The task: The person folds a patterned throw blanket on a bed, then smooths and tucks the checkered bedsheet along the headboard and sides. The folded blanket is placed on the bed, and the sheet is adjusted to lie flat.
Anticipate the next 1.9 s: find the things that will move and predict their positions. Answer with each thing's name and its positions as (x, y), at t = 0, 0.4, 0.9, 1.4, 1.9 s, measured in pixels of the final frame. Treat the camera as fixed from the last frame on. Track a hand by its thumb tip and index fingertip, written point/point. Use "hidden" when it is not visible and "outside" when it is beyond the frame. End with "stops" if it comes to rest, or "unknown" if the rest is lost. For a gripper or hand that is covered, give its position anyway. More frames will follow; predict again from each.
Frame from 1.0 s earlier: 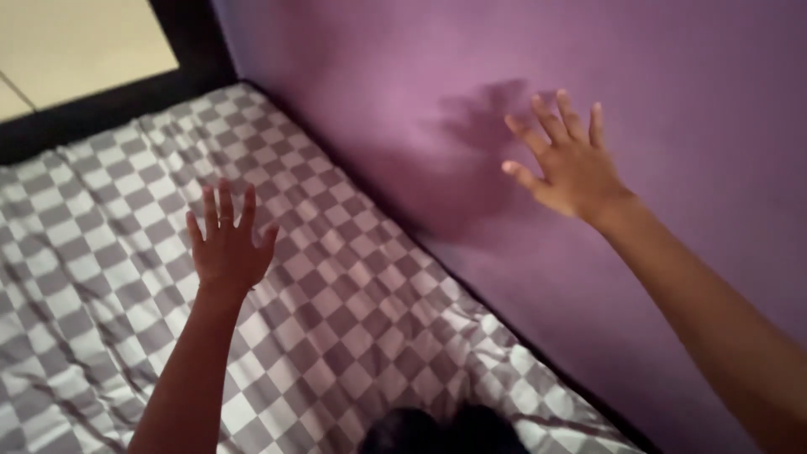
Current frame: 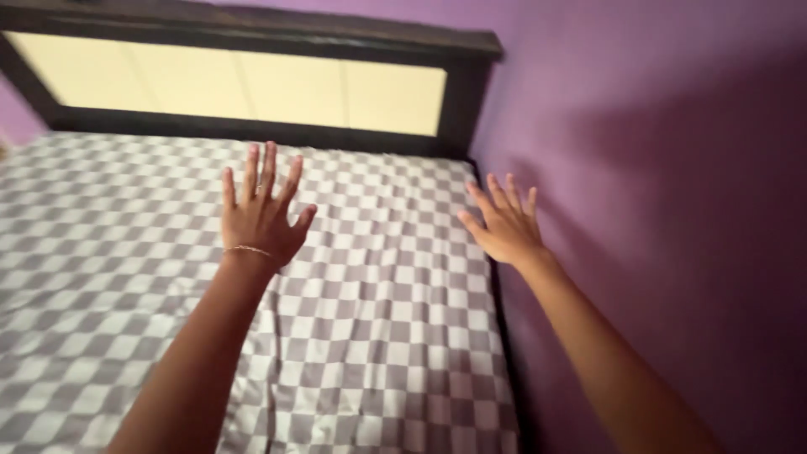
left hand: (313, 209)/(297, 156) (296, 225)/(273, 173) (162, 284)/(119, 227) outside unknown
right hand: (459, 217)/(470, 181) (468, 216)/(476, 178) (398, 216)/(403, 171) (193, 210)/(206, 163) outside

